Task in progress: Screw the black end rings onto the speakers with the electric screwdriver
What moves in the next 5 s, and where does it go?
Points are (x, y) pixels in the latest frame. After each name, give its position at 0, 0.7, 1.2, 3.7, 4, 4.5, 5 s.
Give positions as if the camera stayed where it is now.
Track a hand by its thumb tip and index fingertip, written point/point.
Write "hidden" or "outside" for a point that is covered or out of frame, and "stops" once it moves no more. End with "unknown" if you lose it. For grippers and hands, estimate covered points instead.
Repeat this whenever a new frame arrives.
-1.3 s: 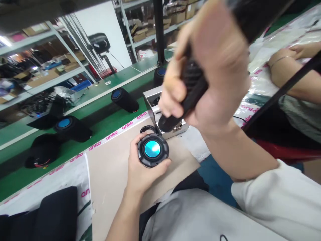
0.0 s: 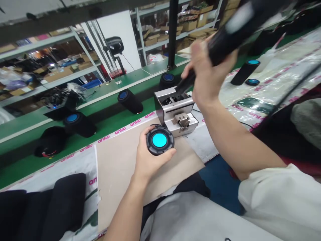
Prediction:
black electric screwdriver: (222, 43) (206, 77) (244, 59) (249, 50) (204, 79) (236, 57) (136, 50)
right hand: outside/(188, 11) (201, 78)/(190, 92) unknown

